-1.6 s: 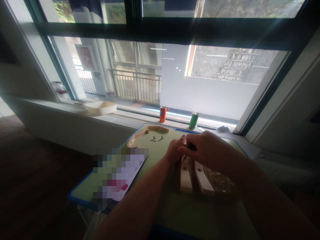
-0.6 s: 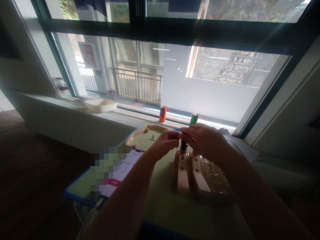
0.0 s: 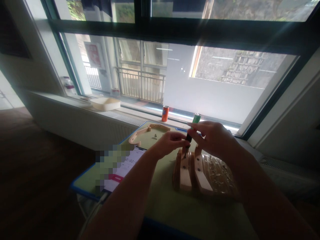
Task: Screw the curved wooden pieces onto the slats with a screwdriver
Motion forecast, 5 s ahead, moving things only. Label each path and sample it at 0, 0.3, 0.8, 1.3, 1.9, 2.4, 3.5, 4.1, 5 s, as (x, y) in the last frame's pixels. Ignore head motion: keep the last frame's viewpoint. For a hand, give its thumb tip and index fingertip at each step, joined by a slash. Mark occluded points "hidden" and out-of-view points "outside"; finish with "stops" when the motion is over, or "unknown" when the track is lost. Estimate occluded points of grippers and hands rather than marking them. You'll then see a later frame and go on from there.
black-handled screwdriver: (188, 140) (189, 140) (187, 140) (187, 142) (188, 142) (189, 144) (191, 151) (192, 151) (194, 153)
left hand: (189, 144)/(189, 142) (190, 148)/(190, 142) (190, 148)/(191, 146) (190, 149)/(191, 147) (190, 148)/(191, 146) (188, 150)/(191, 149) (190, 156)/(195, 154) (189, 161)/(190, 160) (192, 160)/(191, 154)
right hand: (191, 133)/(188, 132) (189, 136)/(191, 135) (191, 138)/(187, 133) (187, 137)/(192, 132) (188, 137)/(196, 137) (192, 141)/(191, 138) (191, 147)/(193, 145) (190, 154)/(195, 153) (191, 148)/(203, 153)

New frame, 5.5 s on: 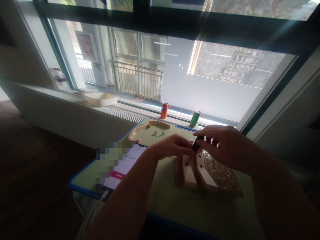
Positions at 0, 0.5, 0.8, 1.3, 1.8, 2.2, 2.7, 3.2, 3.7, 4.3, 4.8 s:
black-handled screwdriver: (195, 147) (194, 147) (194, 149) (193, 145) (190, 151) (227, 131) (247, 126) (234, 155) stops
left hand: (194, 155)/(195, 153) (192, 151)/(193, 151) (193, 158)/(193, 152) (191, 151)/(193, 150) (183, 137)/(181, 140) (191, 144)/(190, 147) (190, 144)/(190, 145) (189, 134)/(194, 125) (207, 156)/(208, 151) (205, 160)/(204, 154) (208, 164)/(207, 160)
right hand: (200, 142)/(197, 144) (196, 140)/(195, 141) (193, 141)/(204, 146) (197, 142)/(197, 145) (189, 140)/(198, 145) (247, 107)/(235, 116) (265, 100)/(254, 105) (235, 145)/(234, 146) stops

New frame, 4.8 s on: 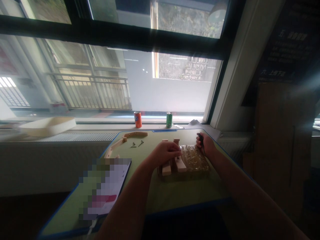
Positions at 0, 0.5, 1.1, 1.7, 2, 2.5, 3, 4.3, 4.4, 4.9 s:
black-handled screwdriver: (202, 142) (201, 142) (201, 142) (201, 141) (202, 139) (170, 139) (172, 137) (173, 143) stops
left hand: (182, 155)/(182, 152) (179, 160)/(181, 152) (179, 158)/(180, 155) (179, 160)/(180, 156) (177, 158)/(181, 152) (176, 148)/(174, 144) stops

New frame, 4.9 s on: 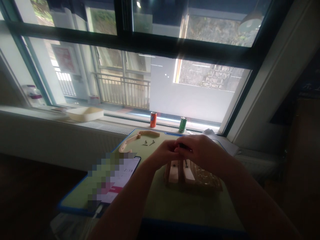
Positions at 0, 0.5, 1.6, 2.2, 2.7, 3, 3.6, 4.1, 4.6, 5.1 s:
black-handled screwdriver: (184, 151) (184, 146) (188, 147) (191, 149) (194, 150) (193, 152) (194, 153) stops
left hand: (186, 158)/(186, 152) (185, 154)/(186, 151) (189, 155)/(188, 153) (192, 158)/(194, 156) (191, 155)/(196, 153) (192, 159)/(193, 153) (192, 159)/(193, 154) (192, 158)/(195, 155) (193, 160)/(191, 157) (194, 163)/(192, 156)
right hand: (179, 151)/(177, 149) (185, 146)/(180, 145) (186, 147)/(191, 145) (194, 146)/(191, 145) (196, 145)/(195, 142) (193, 147)/(200, 149) (194, 146)/(203, 148) (195, 150)/(203, 151) (191, 149)/(203, 152) (188, 148)/(201, 149)

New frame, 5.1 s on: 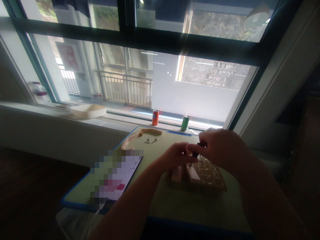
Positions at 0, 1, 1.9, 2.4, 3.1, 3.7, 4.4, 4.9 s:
right hand: (192, 146)/(205, 148) (201, 147)/(200, 148) (198, 148)/(199, 147) (193, 145)/(208, 151) (194, 140)/(209, 149) (192, 143)/(205, 151) (189, 149)/(203, 152) (193, 149)/(193, 146)

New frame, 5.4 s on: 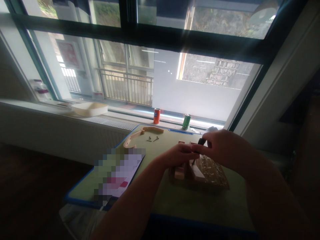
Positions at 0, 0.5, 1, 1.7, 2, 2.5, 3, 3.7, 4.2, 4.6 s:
black-handled screwdriver: (198, 147) (198, 152) (198, 153) (199, 155) (197, 152) (196, 152) (197, 153) (198, 153) (217, 132) (217, 145)
left hand: (200, 157)/(201, 158) (199, 158)/(201, 156) (199, 161)/(202, 154) (197, 162)/(201, 154) (197, 156)/(200, 156) (198, 160)/(199, 157) (198, 161)/(200, 153) (189, 145)/(192, 148) (183, 146)/(183, 144) (182, 145)/(183, 150)
right hand: (196, 146)/(205, 146) (194, 144)/(209, 150) (201, 147)/(205, 151) (196, 148)/(207, 154) (195, 144)/(206, 147) (191, 142)/(207, 149) (191, 146)/(207, 151) (194, 143)/(209, 147) (226, 134)/(216, 137) (219, 142)/(214, 150)

